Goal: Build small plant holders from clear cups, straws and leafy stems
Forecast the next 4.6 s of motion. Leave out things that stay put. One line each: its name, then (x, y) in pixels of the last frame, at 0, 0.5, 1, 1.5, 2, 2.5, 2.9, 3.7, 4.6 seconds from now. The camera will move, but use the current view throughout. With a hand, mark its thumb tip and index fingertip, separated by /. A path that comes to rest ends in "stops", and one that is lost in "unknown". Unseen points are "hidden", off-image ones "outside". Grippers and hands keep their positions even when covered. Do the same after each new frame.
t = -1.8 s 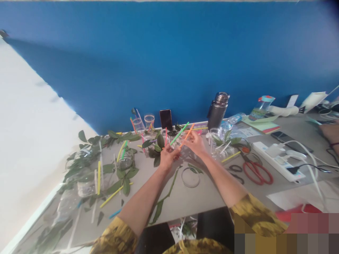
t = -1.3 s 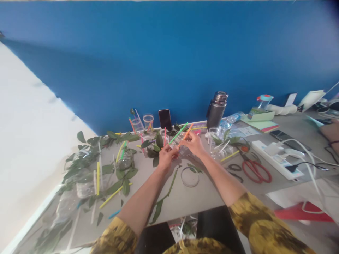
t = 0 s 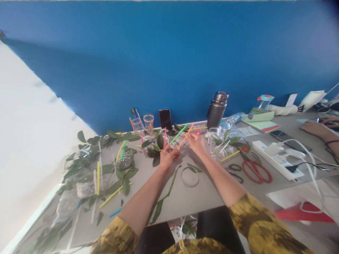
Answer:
clear cup with green and purple straws: (179, 142) (178, 142) (177, 142) (178, 142) (178, 142) (179, 141) (177, 137) (165, 131) (174, 136)
orange straw: (186, 136) (186, 136) (187, 136) (186, 136) (185, 136) (185, 136) (181, 132) (158, 121) (170, 126)
left hand: (182, 148)/(177, 147) (180, 146)/(175, 145) (180, 145)/(176, 146) (179, 146)/(176, 145) (179, 145)/(174, 144) (180, 147)/(171, 140) (174, 142)/(170, 139) (159, 137)/(167, 136) (167, 140)/(172, 141)
right hand: (185, 133)/(185, 140) (182, 137)/(183, 141) (180, 141)/(182, 138) (183, 136)/(183, 135) (184, 137)/(184, 138) (186, 135)/(187, 138) (189, 132)/(187, 133) (185, 139)/(184, 140) (181, 140)/(181, 139)

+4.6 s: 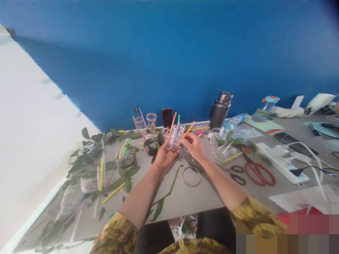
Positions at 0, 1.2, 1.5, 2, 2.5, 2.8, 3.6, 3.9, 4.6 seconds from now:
clear cup with green and purple straws: (176, 135) (176, 137) (177, 137) (178, 139) (181, 139) (181, 139) (181, 139) (181, 140) (181, 142)
orange straw: (173, 125) (177, 128) (178, 128) (181, 129) (185, 130) (185, 131) hidden hidden hidden
orange straw: (186, 133) (183, 133) (182, 133) (186, 139) (187, 138) (187, 139) (187, 139) (187, 139) (188, 141)
left hand: (170, 139)/(174, 140) (179, 145)/(179, 144) (181, 146)/(179, 142) (183, 149)/(180, 140) (182, 148)/(179, 139) (182, 148)/(179, 141) (179, 144)/(178, 143) (178, 144)/(174, 137) (184, 149)/(177, 139)
right hand: (183, 139)/(183, 138) (181, 143)/(184, 133) (180, 143)/(184, 134) (185, 136)/(186, 138) (186, 134)/(189, 137) (185, 137)/(189, 137) (187, 134)/(187, 133) (187, 133)/(188, 132) (187, 134)/(191, 137)

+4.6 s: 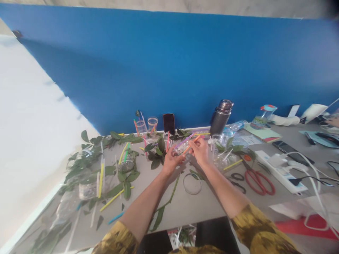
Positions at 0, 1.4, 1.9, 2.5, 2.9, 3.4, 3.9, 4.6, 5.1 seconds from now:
clear cup with green and purple straws: (182, 148) (181, 147) (183, 146) (181, 144) (172, 138) (161, 136) (171, 138) (173, 139) (175, 139)
orange straw: hidden hidden hidden hidden (178, 126) (171, 123) (175, 126) (176, 128) (178, 129)
orange straw: (190, 147) (188, 144) (188, 144) (185, 142) (165, 133) (153, 131) (168, 136) (172, 138) (173, 139)
broad green leaf: hidden hidden hidden hidden (181, 150) (179, 150) (201, 119) (185, 121) (189, 121)
left hand: (186, 155)/(178, 145) (181, 150)/(176, 145) (181, 150)/(173, 143) (179, 149)/(174, 142) (166, 142)/(175, 142) (151, 139)/(165, 138) (165, 145)/(168, 143) (169, 147)/(169, 140) (171, 150)/(169, 140)
right hand: (188, 140)/(193, 143) (185, 145)/(187, 139) (189, 141)/(190, 141) (191, 138)/(191, 133) (195, 137)/(194, 141) (182, 155)/(184, 156) (192, 128)/(192, 130) (182, 130)/(184, 133) (186, 130)/(187, 132)

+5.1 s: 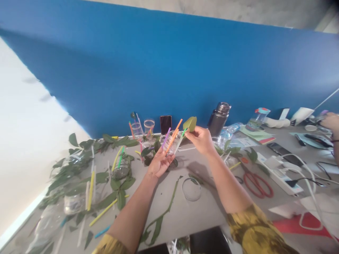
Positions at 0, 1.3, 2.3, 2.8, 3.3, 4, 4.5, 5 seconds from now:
clear cup with green and purple straws: (173, 143) (173, 143) (174, 142) (174, 143) (174, 143) (171, 143) (179, 147) (183, 144)
orange straw: (176, 131) (178, 130) (178, 131) (178, 131) (179, 131) (176, 129) (182, 133) (189, 133)
orange straw: (171, 142) (172, 141) (173, 142) (173, 142) (173, 142) (170, 139) (178, 143) (183, 141)
broad green leaf: (190, 124) (193, 126) (191, 127) (191, 127) (192, 127) (186, 124) (194, 133) (200, 133)
left hand: (169, 153)/(167, 143) (170, 154)/(168, 143) (169, 151)/(168, 144) (169, 152)/(168, 144) (169, 151)/(168, 144) (167, 149)/(169, 145) (173, 152)/(174, 150) (171, 148)/(176, 152)
right hand: (186, 133)/(187, 135) (187, 134)/(189, 136) (187, 134)/(189, 138) (187, 134)/(188, 137) (187, 135)/(188, 137) (185, 143)/(185, 140) (176, 153)/(177, 143) (181, 149)/(182, 143)

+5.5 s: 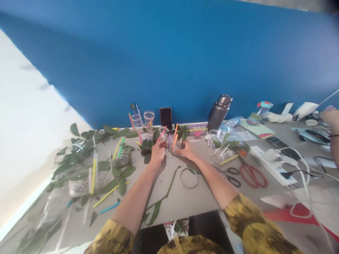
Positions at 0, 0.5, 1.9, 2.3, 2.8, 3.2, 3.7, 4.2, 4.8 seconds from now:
clear cup with leafy stems and pink straw: (147, 147) (147, 147) (147, 147) (141, 142) (146, 143) (144, 139) (144, 140) (133, 131) (130, 142)
right hand: (175, 151)/(176, 140) (178, 152)/(177, 139) (184, 148)/(180, 148) stops

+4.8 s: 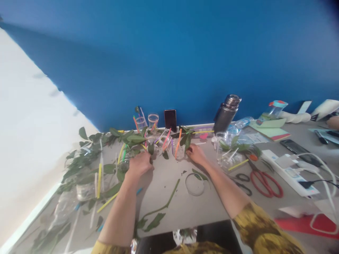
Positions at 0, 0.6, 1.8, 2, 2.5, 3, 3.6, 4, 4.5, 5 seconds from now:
small green leaf: (151, 150) (161, 152) (180, 122) (181, 124) (182, 126) (182, 127) (182, 127) (182, 128) (178, 129) (178, 129)
left hand: (149, 166)/(150, 162) (164, 145)/(162, 140) (181, 124)/(180, 124) (181, 126)/(181, 125) (180, 126)/(182, 125) (178, 126)/(182, 125) (180, 128)/(183, 127) (181, 130)/(183, 124) (168, 132)/(169, 125) (164, 158)/(168, 153)

